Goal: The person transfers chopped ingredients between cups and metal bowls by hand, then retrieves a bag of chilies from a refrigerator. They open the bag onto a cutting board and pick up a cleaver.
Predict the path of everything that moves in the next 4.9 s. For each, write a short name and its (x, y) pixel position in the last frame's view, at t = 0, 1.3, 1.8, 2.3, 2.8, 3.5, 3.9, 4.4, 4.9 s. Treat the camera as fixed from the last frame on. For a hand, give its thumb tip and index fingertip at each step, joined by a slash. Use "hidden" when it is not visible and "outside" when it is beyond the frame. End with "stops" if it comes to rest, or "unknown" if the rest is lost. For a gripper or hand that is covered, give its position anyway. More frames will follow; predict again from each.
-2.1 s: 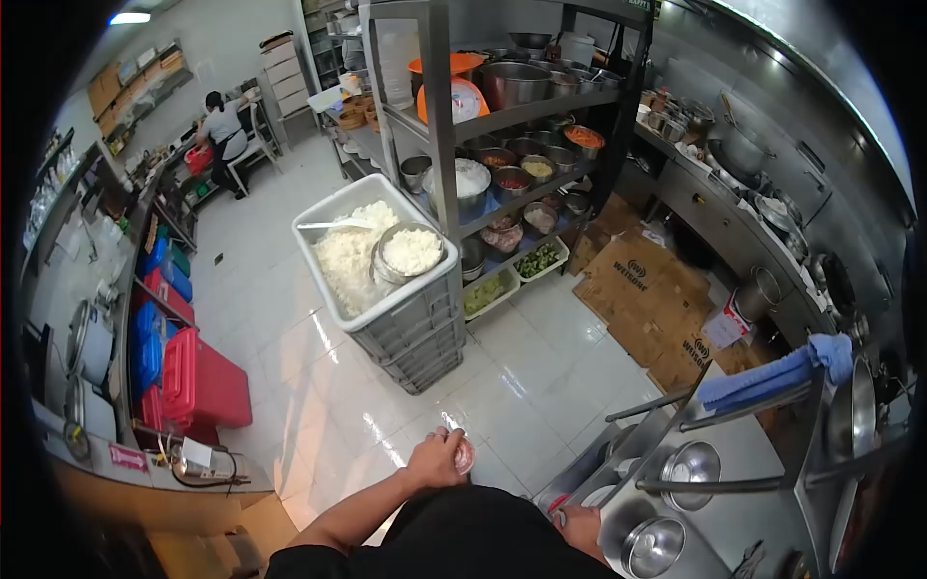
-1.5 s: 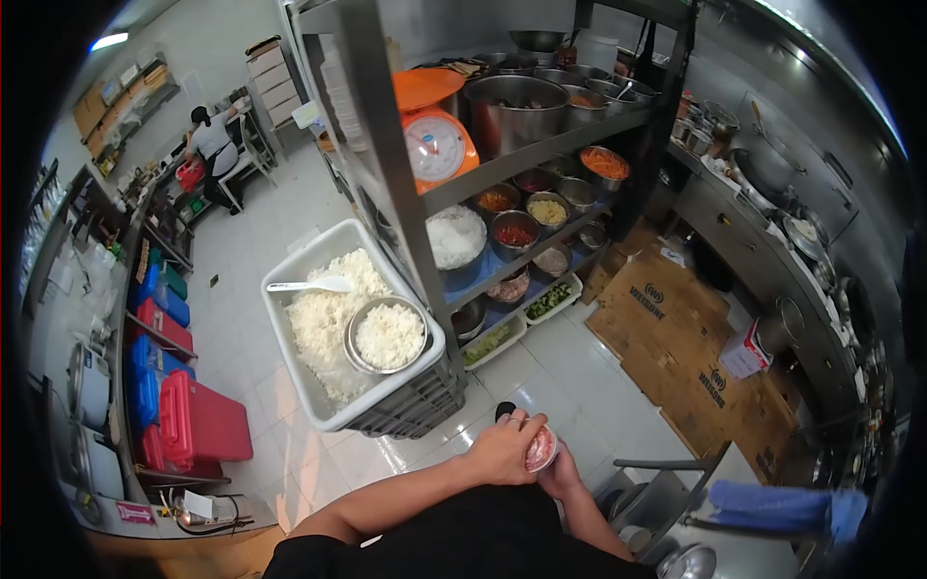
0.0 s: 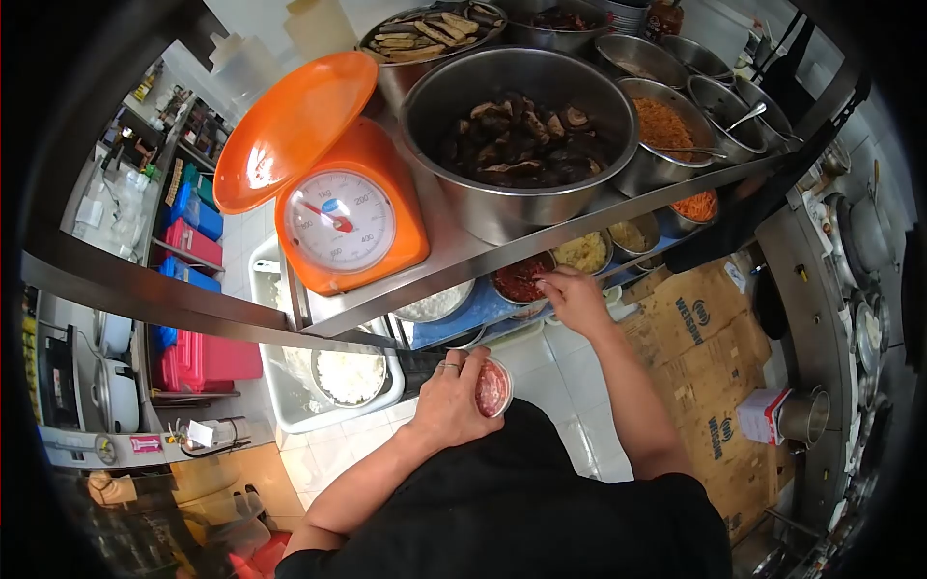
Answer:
white paper cup: (492, 389) (483, 401) (482, 404) (476, 407) (435, 457) outside outside outside outside
clear plastic lid: (491, 386) (481, 398) (480, 401) (472, 404) (434, 455) outside outside outside outside
small cylindrical steel pot: (523, 276) (523, 276) (523, 276) (516, 275) (550, 429) outside outside outside outside
left hand: (495, 414)/(482, 349) (486, 425)/(475, 362) (486, 426)/(472, 363) (476, 431)/(468, 367) (426, 472)/(447, 426) outside outside outside outside
right hand: (546, 283)/(542, 275) (550, 269)/(552, 268) (556, 281)/(569, 288) (534, 290)/(531, 300) (550, 461)/(545, 456) outside outside outside outside

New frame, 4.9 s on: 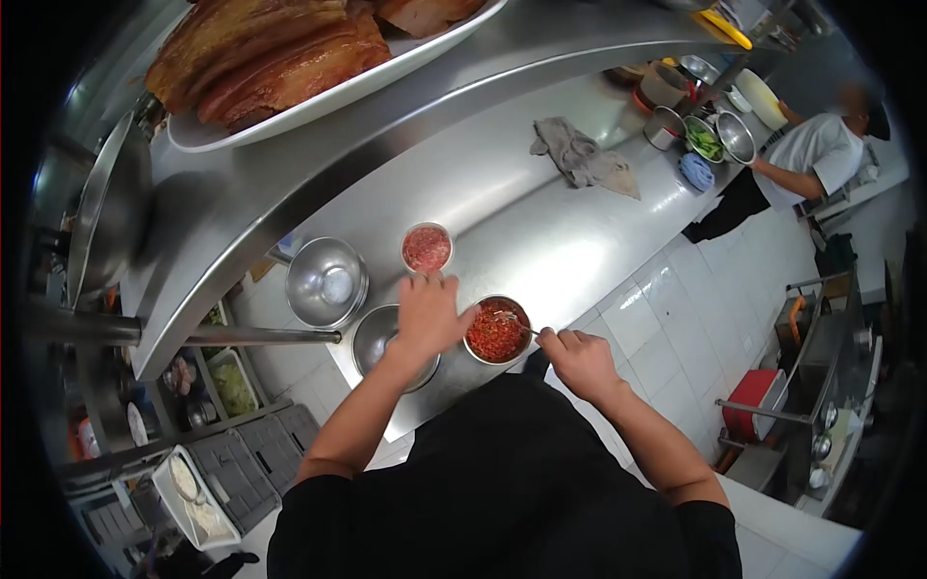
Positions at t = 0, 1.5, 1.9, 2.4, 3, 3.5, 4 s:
white paper cup: (427, 249) (438, 244) (467, 236) (464, 249) stops
clear plastic lid: (426, 248) (437, 242) (465, 234) (428, 242) (360, 390) (357, 398) (370, 409)
small cylindrical steel pot: (497, 330) (497, 330) (497, 330) (499, 321) (498, 318) (490, 326) (359, 381)
metal spoon: (517, 324) (584, 190) (577, 179) stops
left hand: (469, 304)/(454, 284) (459, 265)/(417, 215) (479, 263)/(449, 219) (455, 263)/(396, 224) (384, 379)/(334, 385) (381, 386)/(333, 390) (386, 396)/(353, 401)
right hand: (554, 351)/(550, 337) (587, 185)/(582, 194) (509, 228)/(510, 237) (517, 307)/(526, 299) (523, 308)/(516, 289) (527, 306)/(503, 305) (403, 332)/(363, 345)

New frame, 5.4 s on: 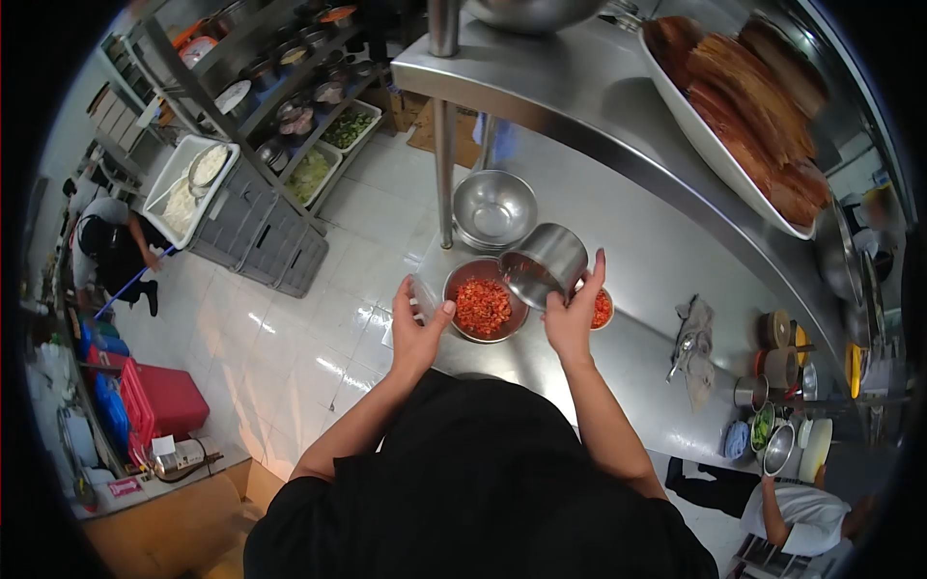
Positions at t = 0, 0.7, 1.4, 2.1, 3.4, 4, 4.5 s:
white paper cup: (601, 308) (601, 308) (623, 306) (650, 369) (594, 364) (620, 370) (627, 379)
clear plastic lid: (424, 301) (509, 318) (572, 291) (606, 333) (528, 333) (544, 336) (565, 343)
small cylindrical steel pot: (545, 265) (568, 362) stops
left hand: (450, 303)/(409, 276) (540, 348)/(511, 283) (584, 270)/(594, 284) (611, 300)/(638, 324) (561, 330)/(540, 307) (581, 350)/(545, 306) (592, 376)/(568, 312)
right hand: (557, 293)/(599, 252) (604, 353)/(600, 357) (641, 322)/(631, 332) (686, 384)/(656, 343) (589, 376)/(619, 342) (611, 378)/(640, 350) (664, 379)/(645, 362)

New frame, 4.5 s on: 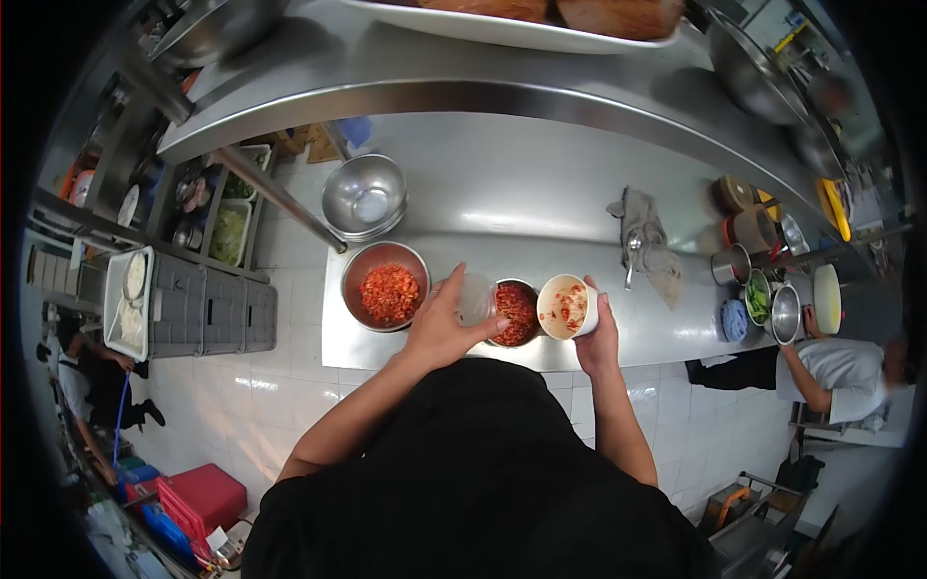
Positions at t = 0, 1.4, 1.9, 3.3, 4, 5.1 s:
clear plastic lid: (474, 298) hidden (513, 257) stops
steel mixing bowl: (385, 285) (385, 285) (385, 286) (505, 312) (474, 349) (149, 198)
metal spoon: (632, 258) (632, 258) (632, 258) hidden (519, 365) hidden
left hand: (504, 325)/(459, 266) (540, 252)/(517, 213) (355, 299)/(339, 312) (472, 329)/(462, 331) (438, 361)/(444, 349) (157, 217)/(163, 211)
right hand: (606, 293)/(582, 282) (615, 329)/(605, 334) (545, 335)/(545, 341) (605, 322)/(606, 324) (526, 344)/(529, 352) (273, 158)/(285, 149)

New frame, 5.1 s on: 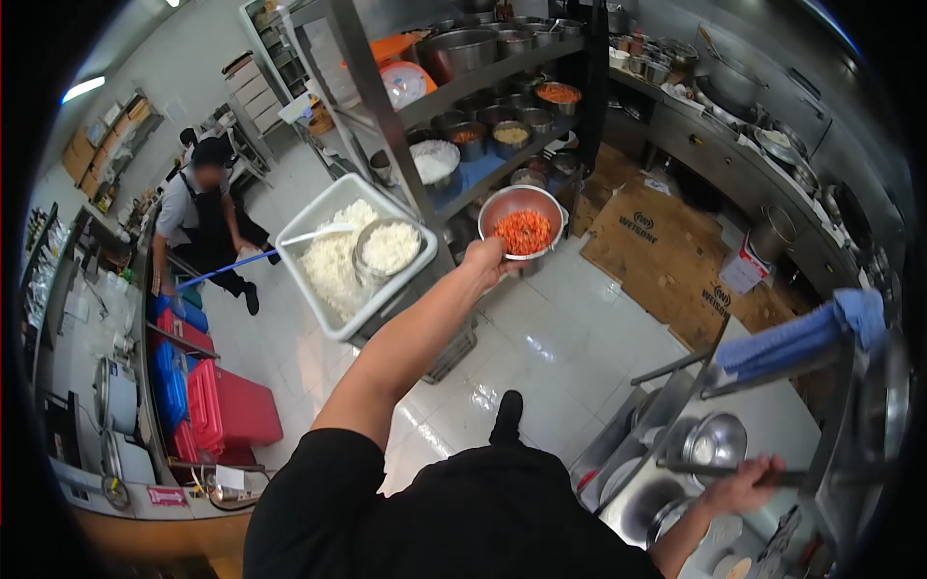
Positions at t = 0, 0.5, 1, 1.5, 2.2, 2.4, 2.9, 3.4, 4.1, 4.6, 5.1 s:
white paper cup: (736, 567) (736, 567) (736, 567) (736, 567) (736, 567) (736, 567) (736, 567) (736, 567) (727, 575) outside outside
clear plastic lid: (729, 530) (729, 530) (729, 530) (729, 530) (729, 530) (729, 530) (729, 530) (728, 534) (729, 529) outside outside
steel mixing bowl: (521, 223) (481, 130) (485, 138) (481, 138) hidden hidden hidden hidden hidden hidden hidden
left hand: (504, 246)/(508, 241) (483, 150)/(477, 149) (487, 153)/(485, 159) (514, 219)/(498, 209) (467, 474)/(465, 466) (499, 514)/(498, 502) outside (713, 562)/(745, 534) (726, 552)/(761, 520) outside unknown
right hand: (767, 459)/(773, 456) (778, 464)/(770, 465) (780, 460)/(766, 459) (776, 469)/(776, 472) (746, 462)/(775, 455) (677, 555)/(711, 541) outside outside outside outside unknown

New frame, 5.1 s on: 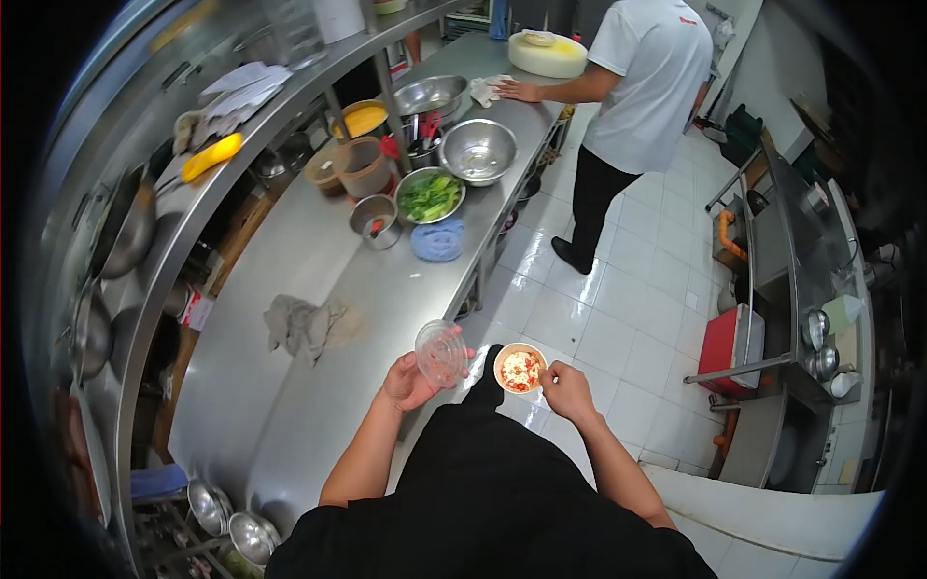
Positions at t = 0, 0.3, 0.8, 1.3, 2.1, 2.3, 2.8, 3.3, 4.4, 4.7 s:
white paper cup: (520, 368) (573, 304) (652, 251) (605, 164) (526, 68) (526, 68) (526, 68) (526, 68) hidden hidden
clear plastic lid: (442, 353) (509, 273) (579, 204) (578, 167) (527, 97) (515, 87) (489, 63) hidden hidden hidden
left hand: (408, 356)/(458, 330) (488, 247)/(530, 250) (578, 173)/(591, 184) (587, 142)/(582, 151) (540, 77)/(526, 82) (531, 72)/(508, 74) (490, 44)/(493, 53) (552, 52)/(539, 46) (648, 141)/(640, 145) (653, 131)/(646, 135)
right hand: (542, 372)/(548, 382) (593, 308)/(597, 321) (667, 261)/(665, 273) (621, 158)/(626, 169) (548, 64)/(549, 76) (563, 84)/(565, 96) (675, 215)/(677, 218) (676, 177)/(675, 183) (725, 177)/(727, 181) (725, 166)/(727, 173)

